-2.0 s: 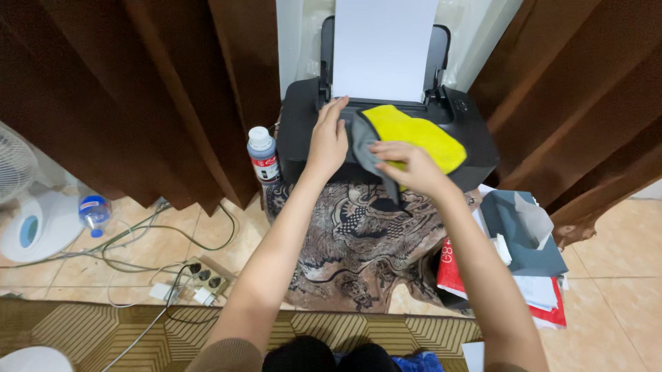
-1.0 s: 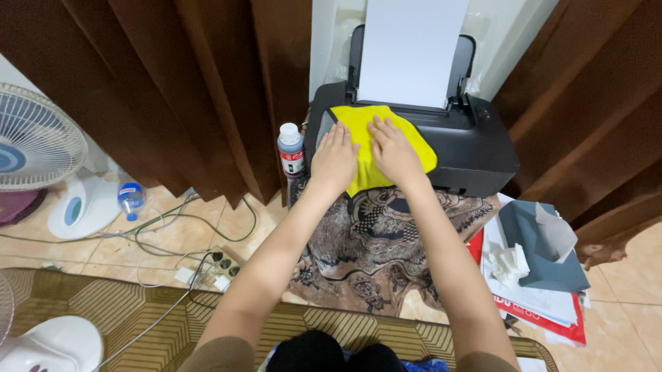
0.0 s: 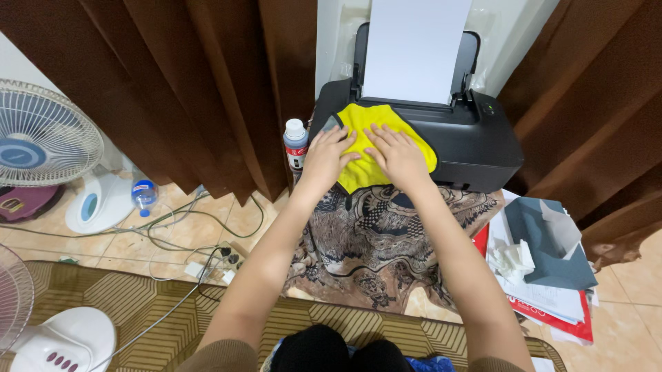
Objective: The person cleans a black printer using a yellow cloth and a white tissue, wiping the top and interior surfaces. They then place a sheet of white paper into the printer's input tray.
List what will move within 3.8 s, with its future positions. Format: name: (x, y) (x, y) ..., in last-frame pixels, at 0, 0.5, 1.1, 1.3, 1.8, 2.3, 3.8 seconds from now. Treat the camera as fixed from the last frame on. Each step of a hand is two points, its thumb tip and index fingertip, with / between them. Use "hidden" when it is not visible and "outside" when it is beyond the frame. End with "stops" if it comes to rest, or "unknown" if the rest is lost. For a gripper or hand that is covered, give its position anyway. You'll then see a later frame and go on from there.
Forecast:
yellow and grey microfiber cloth: (376, 146) (389, 146) (415, 149) (420, 149) (432, 151) (457, 151) (492, 143)
left hand: (358, 156)/(353, 134) (374, 142)/(368, 127) (397, 149)/(401, 140) (410, 148)/(408, 129) (418, 151)/(421, 143) (452, 156)/(450, 140) (470, 131)/(473, 116)
right hand: (368, 151)/(368, 131) (389, 148)/(395, 132) (411, 150)/(417, 141) (417, 148)/(424, 134) (436, 153)/(441, 146) (458, 155)/(464, 147) (488, 126)/(496, 112)

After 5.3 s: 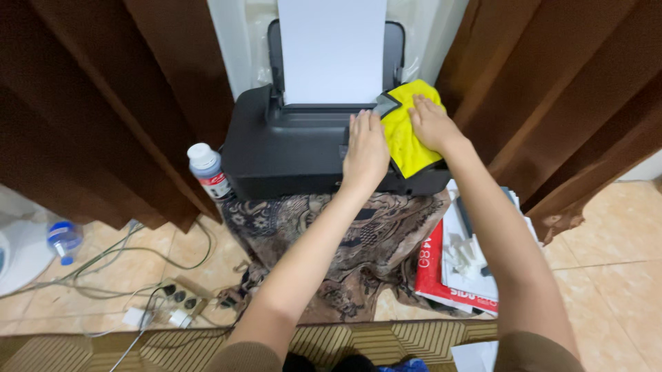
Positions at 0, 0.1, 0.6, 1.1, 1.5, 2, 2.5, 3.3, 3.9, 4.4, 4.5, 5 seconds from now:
yellow and grey microfiber cloth: (413, 129) (413, 132) (372, 146) (307, 146) (288, 128) (276, 106) (284, 134) (420, 153) (346, 171) (318, 169) (330, 166) (393, 163)
left hand: (381, 128)/(375, 113) (382, 127)/(379, 110) (284, 136)/(281, 117) (249, 139)/(239, 110) (256, 141)/(238, 109) (253, 147)/(231, 109) (248, 128)/(224, 111) (249, 127)/(227, 112) (249, 126)/(230, 112) (319, 174)/(315, 152) (332, 174)/(327, 147) (396, 175)/(392, 139)
right hand: (413, 112)/(417, 97) (412, 115)/(414, 100) (354, 135)/(358, 127) (288, 133)/(290, 123) (268, 127)/(268, 111) (248, 107)/(245, 89) (278, 157)/(258, 131) (419, 152)/(423, 130) (327, 181)/(335, 154) (314, 171)/(313, 145) (327, 172)/(328, 144) (391, 181)/(405, 140)

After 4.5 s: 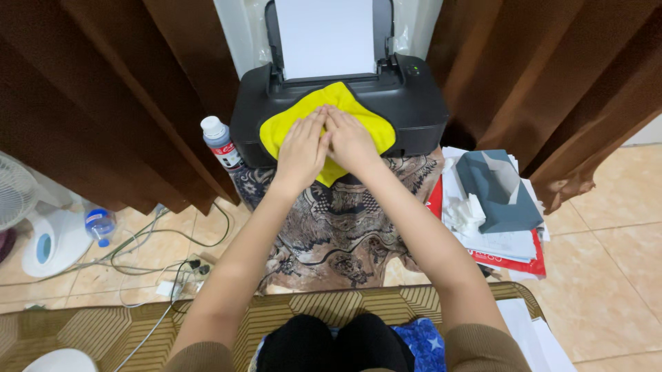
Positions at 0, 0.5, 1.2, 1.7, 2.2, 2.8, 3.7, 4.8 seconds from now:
yellow and grey microfiber cloth: (328, 130) (387, 125) (415, 114) (423, 112) (400, 112) (322, 130) (281, 139) (355, 121)
left hand: (329, 134)/(324, 110) (392, 137)/(387, 103) (434, 111)/(434, 90) (442, 109)/(449, 103) (404, 115)/(407, 97) (326, 131)/(315, 108) (295, 153)/(275, 126) (338, 112)/(331, 83)
right hand: (327, 138)/(326, 111) (386, 142)/(397, 102) (459, 95)/(446, 84) (452, 108)/(449, 104) (414, 107)/(428, 90) (333, 120)/(340, 101) (291, 124)/(278, 111) (368, 113)/(389, 90)

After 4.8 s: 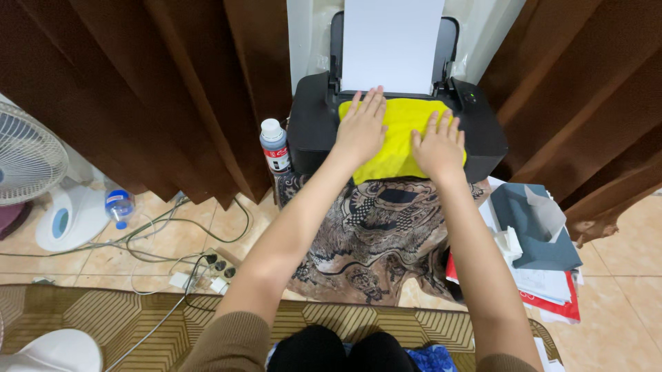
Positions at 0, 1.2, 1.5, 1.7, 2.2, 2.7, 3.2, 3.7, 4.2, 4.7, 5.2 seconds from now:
yellow and grey microfiber cloth: (400, 136) (321, 104) (318, 85) (318, 85) (321, 90) (346, 103) (393, 104) (374, 102) (370, 101) (388, 105) (376, 105)
left hand: (387, 126)/(384, 97) (310, 108)/(309, 101) (305, 94)/(307, 92) (305, 95)/(307, 91) (308, 99)/(309, 89) (330, 106)/(324, 87) (382, 106)/(375, 100) (360, 98)/(353, 95) (361, 96)/(347, 89) (384, 98)/(362, 95) (352, 99)/(345, 87)
right hand: (415, 130)/(438, 110) (313, 118)/(309, 95) (309, 97)/(308, 79) (308, 95)/(307, 78) (314, 105)/(312, 86) (350, 105)/(353, 94) (407, 98)/(414, 96) (379, 99)/(387, 95) (370, 99)/(377, 97) (391, 99)/(404, 92) (385, 102)/(383, 95)

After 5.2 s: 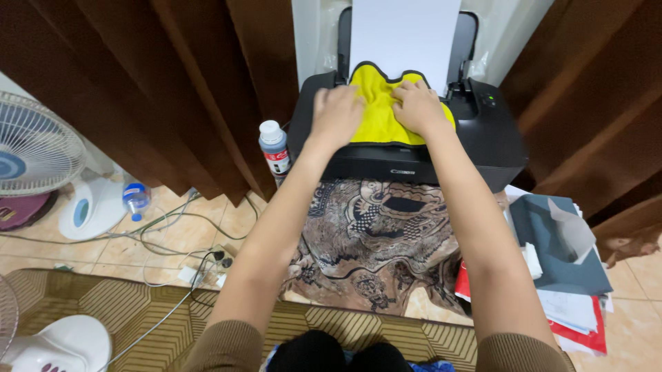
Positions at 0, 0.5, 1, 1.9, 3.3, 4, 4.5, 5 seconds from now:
yellow and grey microfiber cloth: (387, 107) (356, 100) (362, 103) (414, 108) (371, 99) (374, 101) (426, 103) (496, 139)
left hand: (360, 102)/(354, 88) (334, 99)/(323, 84) (334, 97)/(319, 79) (321, 94)/(315, 77) (326, 95)/(320, 78) (327, 96)/(320, 79) (324, 95)/(319, 79) (332, 98)/(323, 86)
right hand: (397, 105)/(395, 96) (354, 99)/(351, 92) (355, 97)/(355, 94) (431, 100)/(432, 93) (350, 87)/(347, 83) (357, 99)/(359, 91) (423, 97)/(440, 84) (499, 140)/(524, 123)

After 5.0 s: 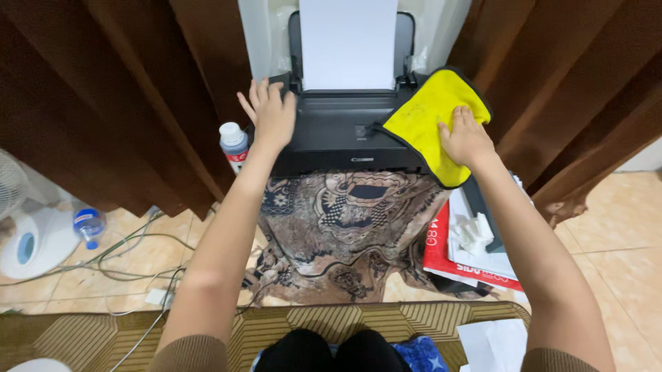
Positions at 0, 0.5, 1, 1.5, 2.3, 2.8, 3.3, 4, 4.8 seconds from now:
yellow and grey microfiber cloth: (440, 124) (427, 99) (425, 100) (405, 125) (298, 127) (287, 99) (289, 111) (367, 140) (432, 126)
left hand: (289, 98)/(280, 88) (355, 111)/(338, 88) (355, 111)/(338, 90) (347, 109)/(341, 88) (303, 130)/(283, 112) (289, 92)/(273, 83) (290, 107)/(276, 93) (367, 150)/(367, 134) (444, 127)/(450, 110)
right hand: (442, 124)/(461, 108) (427, 89)/(430, 74) (425, 85)/(429, 74) (388, 125)/(394, 100) (346, 106)/(343, 95) (386, 114)/(394, 93) (388, 112)/(399, 92) (440, 99)/(438, 89) (449, 106)/(447, 103)

